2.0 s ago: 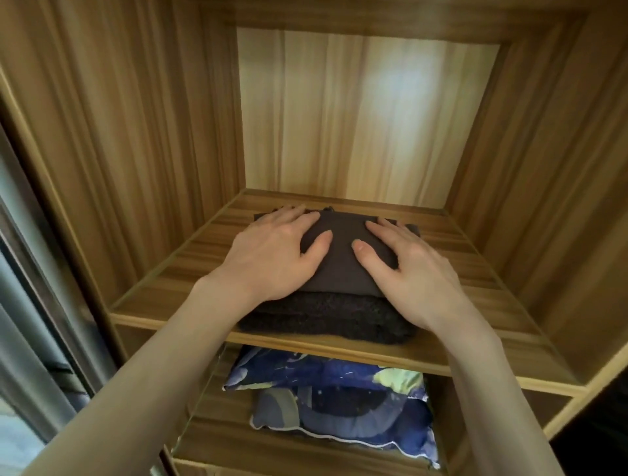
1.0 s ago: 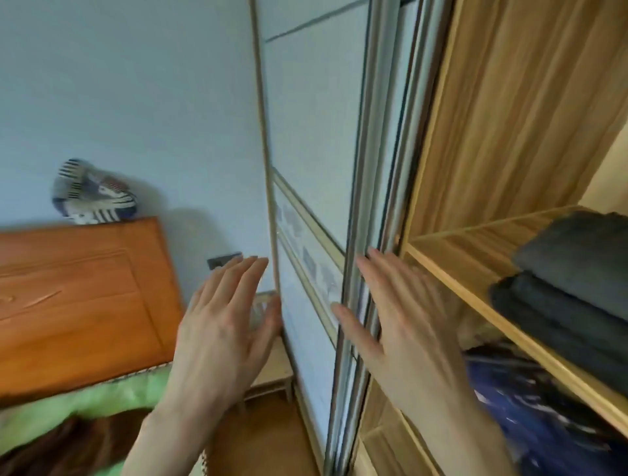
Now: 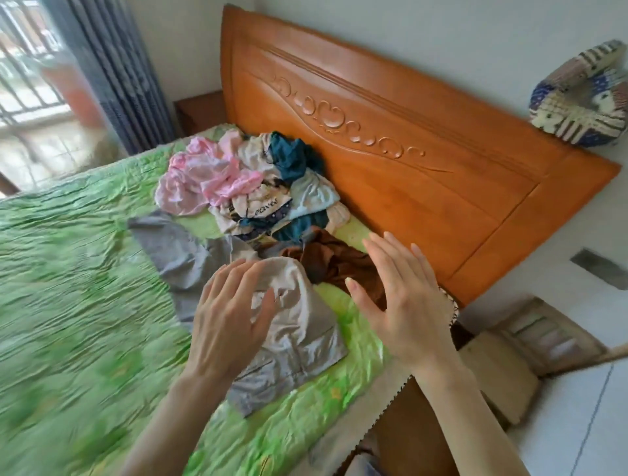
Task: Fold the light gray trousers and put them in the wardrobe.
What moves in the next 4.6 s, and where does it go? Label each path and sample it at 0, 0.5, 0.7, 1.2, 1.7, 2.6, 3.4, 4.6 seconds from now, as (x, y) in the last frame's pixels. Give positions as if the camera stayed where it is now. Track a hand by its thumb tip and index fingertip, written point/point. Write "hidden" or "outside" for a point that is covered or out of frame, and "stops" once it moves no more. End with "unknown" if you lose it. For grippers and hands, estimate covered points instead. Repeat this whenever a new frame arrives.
light gray trousers: (270, 309) (270, 309) (270, 309) (265, 337) (263, 308) (138, 320) outside outside
left hand: (271, 288)/(264, 265) (258, 339)/(246, 326) (270, 365)/(260, 355) (264, 421)/(258, 390) (235, 392)/(239, 383) (84, 380)/(67, 369) unknown
right hand: (353, 278)/(367, 241) (310, 326)/(310, 295) (313, 349)/(309, 324) (333, 369)/(316, 352) (342, 336)/(326, 330) (276, 259)/(265, 254) outside outside

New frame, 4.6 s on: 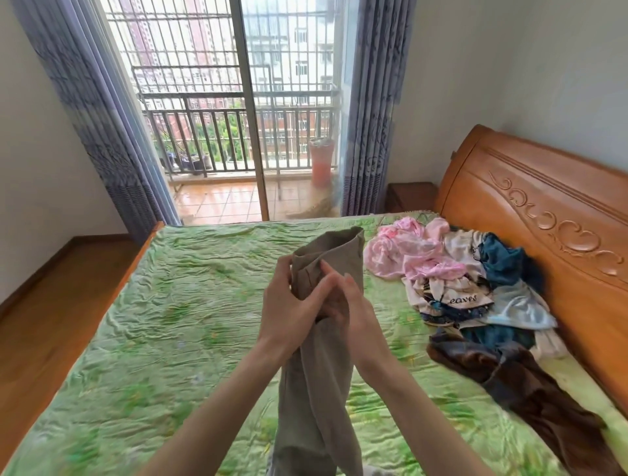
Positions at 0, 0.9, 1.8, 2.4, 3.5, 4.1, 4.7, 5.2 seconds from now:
light gray trousers: (319, 358) (334, 274) (312, 168) (319, 281) (332, 405) (336, 419) (338, 431) (337, 430)
left hand: (330, 272)/(315, 269) (314, 121)/(304, 122) (282, 1)/(277, 11) (295, 287)/(291, 286) outside/(315, 463) outside outside outside
right hand: (343, 277)/(317, 266) (405, 163)/(382, 138) (356, 20)/(347, 22) (355, 289)/(350, 286) outside/(333, 471) outside outside outside

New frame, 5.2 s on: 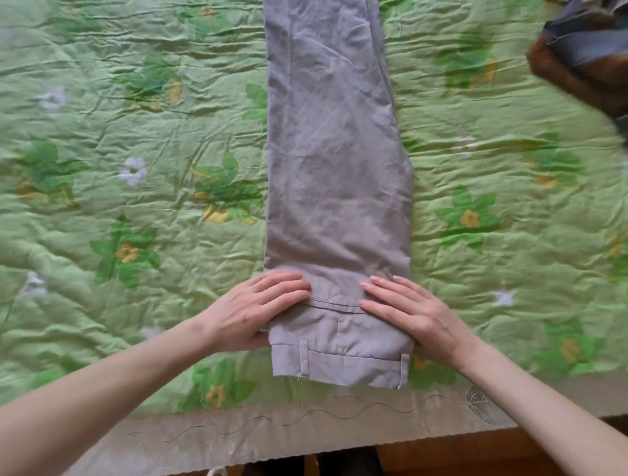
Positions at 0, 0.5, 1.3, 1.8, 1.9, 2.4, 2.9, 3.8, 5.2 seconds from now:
light gray trousers: (336, 186) (333, 146) (333, 120) (332, 125) (332, 126) (330, 131) (329, 129) stops
left hand: (293, 325)/(307, 283) (280, 231)/(271, 239) (301, 275)/(323, 215) (284, 259)/(301, 213) (280, 251)/(298, 217) (275, 259)/(296, 244) (269, 203)/(266, 203) (284, 181)/(260, 151) (281, 235)/(294, 212)
right hand: (387, 311)/(364, 295) (397, 219)/(395, 230) (344, 254)/(355, 201) (382, 269)/(364, 213) (383, 268)/(364, 215) (388, 260)/(391, 235) (399, 200)/(400, 214) (391, 159)/(403, 141) (403, 243)/(391, 215)

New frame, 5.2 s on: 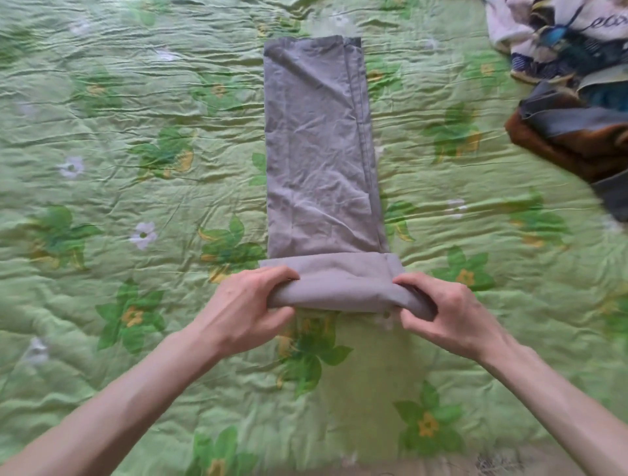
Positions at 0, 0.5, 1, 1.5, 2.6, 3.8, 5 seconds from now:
light gray trousers: (329, 206) (326, 222) (323, 215) (324, 219) (320, 200) stops
left hand: (288, 309)/(299, 283) (269, 265)/(274, 269) (272, 242)/(262, 232) (284, 311)/(302, 247) (267, 195)/(265, 197) (275, 232)/(273, 201) (290, 188)/(252, 179)
right hand: (404, 314)/(391, 284) (396, 277)/(397, 271) (383, 238)/(401, 222) (350, 261)/(363, 229) (373, 200)/(392, 183) (379, 232)/(384, 196) (343, 193)/(358, 166)

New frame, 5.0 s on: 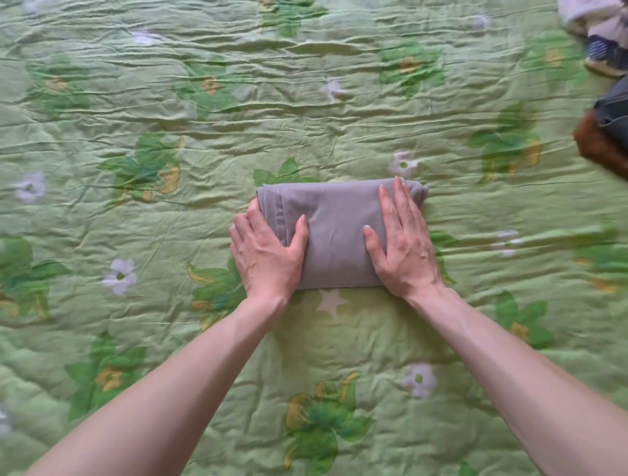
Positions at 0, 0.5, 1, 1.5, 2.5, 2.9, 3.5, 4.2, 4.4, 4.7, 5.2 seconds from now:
light gray trousers: (339, 234) (339, 241) (407, 237) hidden hidden hidden hidden hidden hidden hidden hidden
left hand: (301, 217)/(252, 203) (312, 226)/(302, 228) (353, 220)/(322, 196) unknown
right hand: (368, 224)/(387, 187) (375, 222)/(410, 193) (577, 238)/(615, 126) unknown

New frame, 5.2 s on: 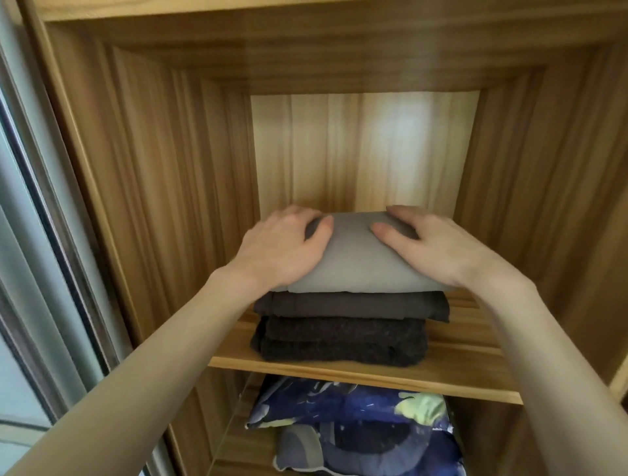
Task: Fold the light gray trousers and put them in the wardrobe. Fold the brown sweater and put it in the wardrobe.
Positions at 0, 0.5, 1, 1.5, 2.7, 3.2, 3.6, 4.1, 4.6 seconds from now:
light gray trousers: (355, 255) (383, 258) (383, 258) hidden hidden hidden hidden hidden hidden
left hand: (331, 216)/(329, 213) (333, 234)/(322, 222) (234, 307)/(199, 285) unknown
right hand: (374, 222)/(385, 203) (376, 232)/(383, 216) (329, 276)/(318, 230) outside unknown

